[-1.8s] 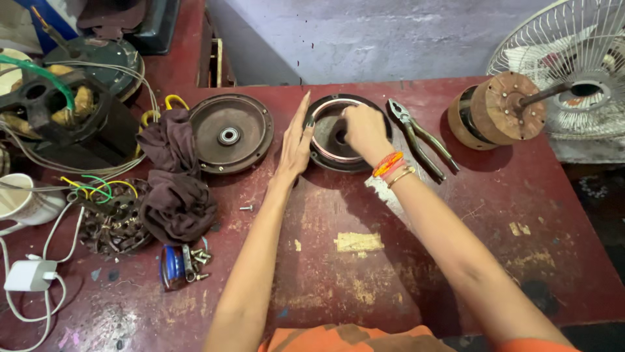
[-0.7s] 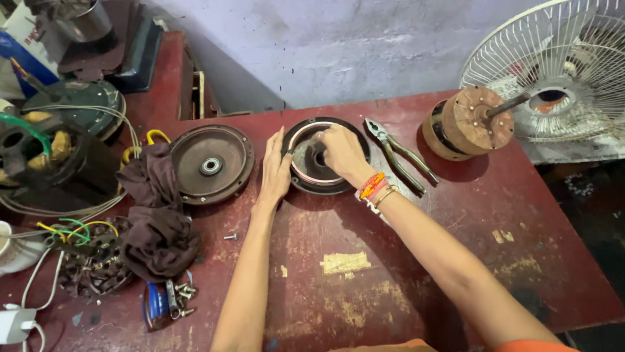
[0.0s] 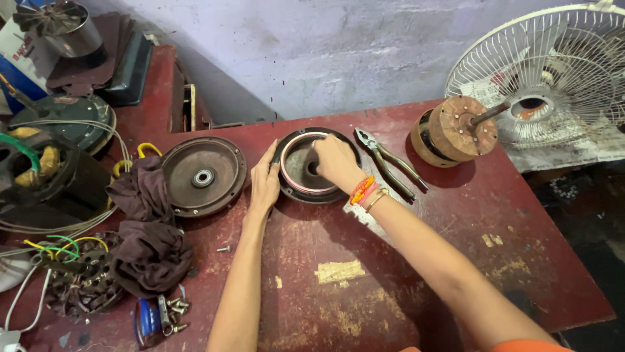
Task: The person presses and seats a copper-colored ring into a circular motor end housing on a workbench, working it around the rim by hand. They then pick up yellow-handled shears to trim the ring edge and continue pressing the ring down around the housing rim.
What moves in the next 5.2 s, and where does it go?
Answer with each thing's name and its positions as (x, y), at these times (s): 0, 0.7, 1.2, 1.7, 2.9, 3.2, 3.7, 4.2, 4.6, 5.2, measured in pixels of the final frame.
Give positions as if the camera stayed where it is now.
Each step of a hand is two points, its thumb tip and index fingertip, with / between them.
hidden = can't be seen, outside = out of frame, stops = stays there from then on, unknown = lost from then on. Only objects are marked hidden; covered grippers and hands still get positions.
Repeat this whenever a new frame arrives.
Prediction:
small piece of sandpaper: hidden hidden (303, 157) (303, 157) (303, 157) (303, 157) (321, 158) (313, 149) (307, 149) (295, 161)
left hand: (275, 163)/(275, 140) (284, 151)/(275, 122) (299, 160)/(287, 130) (304, 162)/(291, 130) (304, 144)/(290, 110) (302, 157)/(289, 126) (293, 169)/(278, 142) (289, 167)/(281, 145) stops
right hand: (317, 167)/(311, 153) (328, 151)/(315, 141) (337, 162)/(330, 140) (316, 170)/(333, 147) (316, 140)/(324, 109) (320, 168)/(317, 150) (324, 161)/(321, 148) (327, 146)/(321, 134) (320, 146)/(314, 144) (311, 160)/(313, 160)

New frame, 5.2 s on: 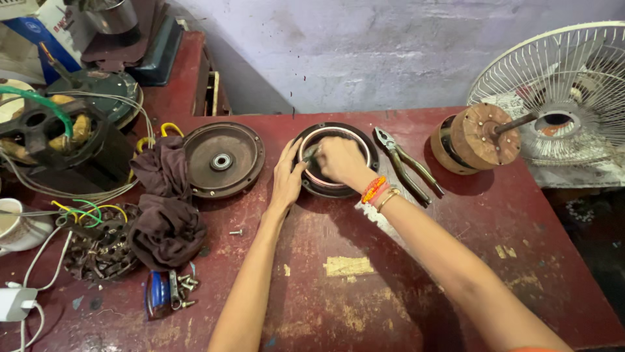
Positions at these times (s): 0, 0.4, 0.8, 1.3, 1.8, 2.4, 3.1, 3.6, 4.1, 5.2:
small piece of sandpaper: (311, 154) (326, 143) (310, 156) (320, 128) (318, 129) (319, 133) (307, 145) (311, 153) (321, 135) (332, 125)
left hand: (304, 164)/(299, 139) (304, 164)/(299, 139) (305, 164)/(300, 140) (298, 161)/(286, 136) stops
right hand: (326, 157)/(327, 157) (328, 154)/(327, 152) (319, 165)/(317, 161) (323, 132)/(315, 127) (322, 141)/(314, 129) (320, 145)/(322, 139) (322, 149)/(304, 140) (318, 150)/(306, 142) (323, 147)/(325, 138) (335, 133)/(329, 127)

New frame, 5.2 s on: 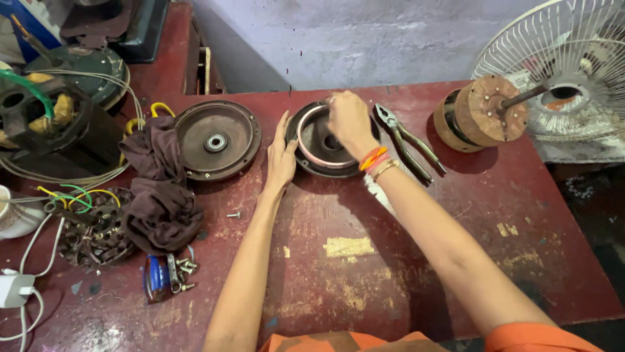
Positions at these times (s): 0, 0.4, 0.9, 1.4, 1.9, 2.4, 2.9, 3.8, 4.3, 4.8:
small piece of sandpaper: (330, 102) (355, 123) (350, 156) (342, 154) hidden hidden hidden hidden hidden hidden
left hand: (295, 138)/(285, 111) (295, 140)/(286, 112) (305, 144)/(291, 114) (305, 147)/(292, 117) (303, 146)/(291, 117) (302, 145)/(288, 115) (292, 139)/(281, 113) (288, 139)/(278, 111) (289, 144)/(280, 112) (289, 145)/(282, 111)
right hand: (333, 111)/(327, 105) (360, 134)/(354, 127) (356, 163)/(353, 156) (347, 163)/(354, 161) (329, 160)/(335, 163) (318, 149)/(329, 160) (325, 162)/(333, 166) (318, 156)/(323, 159) (323, 159)/(313, 156) (330, 164)/(319, 162)

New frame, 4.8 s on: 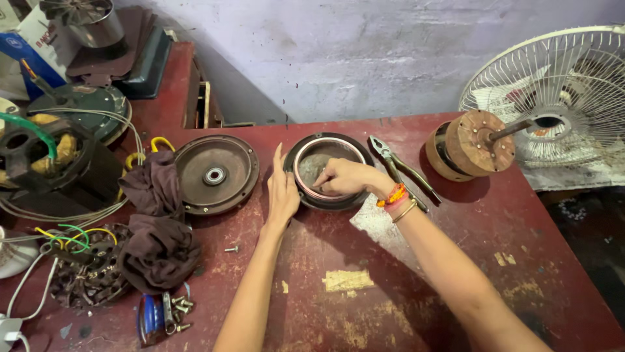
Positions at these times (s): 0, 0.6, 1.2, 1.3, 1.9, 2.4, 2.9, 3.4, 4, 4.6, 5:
small piece of sandpaper: hidden hidden (327, 187) (339, 188) (355, 174) (350, 186) (351, 183) (358, 172) (355, 176) (347, 185) (356, 168)
right hand: (326, 191)/(316, 190) (310, 180)/(311, 188) (333, 193)/(322, 192) (349, 193)/(340, 194) (367, 182)/(359, 170) (363, 190)/(355, 182) (365, 188)/(358, 181) (365, 185)/(360, 176) (364, 184)/(358, 177) (358, 187)/(355, 183) (362, 181)/(356, 172)

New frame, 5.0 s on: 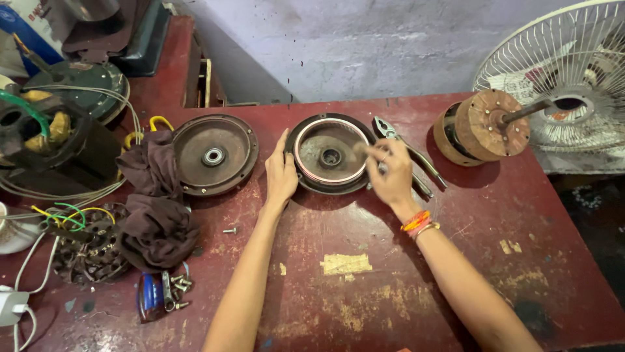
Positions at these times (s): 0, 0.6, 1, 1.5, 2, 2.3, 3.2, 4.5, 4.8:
small piece of sandpaper: (360, 151) (356, 151) (352, 150) (360, 145) (359, 147) (363, 148) (346, 168) stops

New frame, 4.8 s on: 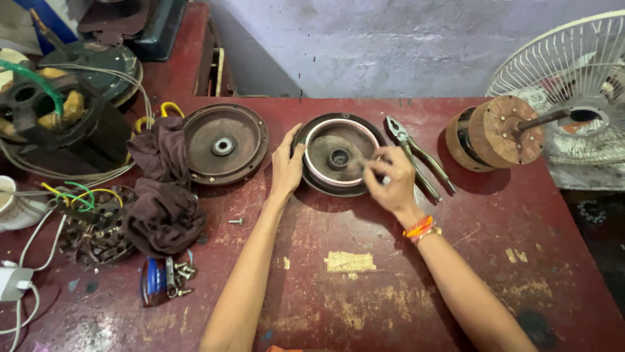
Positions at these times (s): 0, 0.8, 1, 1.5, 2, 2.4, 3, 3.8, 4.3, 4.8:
yellow-handled shears: (158, 118) (158, 118) (158, 118) (161, 122) (170, 116) (167, 108) (214, 39) (369, 149) (428, 132) (407, 135)
small piece of sandpaper: (355, 165) (396, 162) (395, 170) (396, 174) (394, 174) (394, 174) (394, 162) hidden hidden hidden
left hand: (302, 145)/(300, 125) (298, 145)/(297, 128) (224, 107)/(211, 88) (184, 108)/(159, 96) (190, 114)/(173, 104) (188, 101)/(166, 89) (226, 43)/(229, 21) (386, 186)/(402, 171) (300, 136)/(296, 115) (309, 144)/(304, 123)
right hand: (371, 165)/(368, 158) (409, 155)/(411, 150) (400, 171)/(401, 166) (392, 174)/(391, 165) (389, 174)/(391, 164) (389, 174)/(391, 165) (396, 166)/(399, 146) (364, 169)/(359, 151) (401, 132)/(390, 126) (392, 136)/(380, 139)

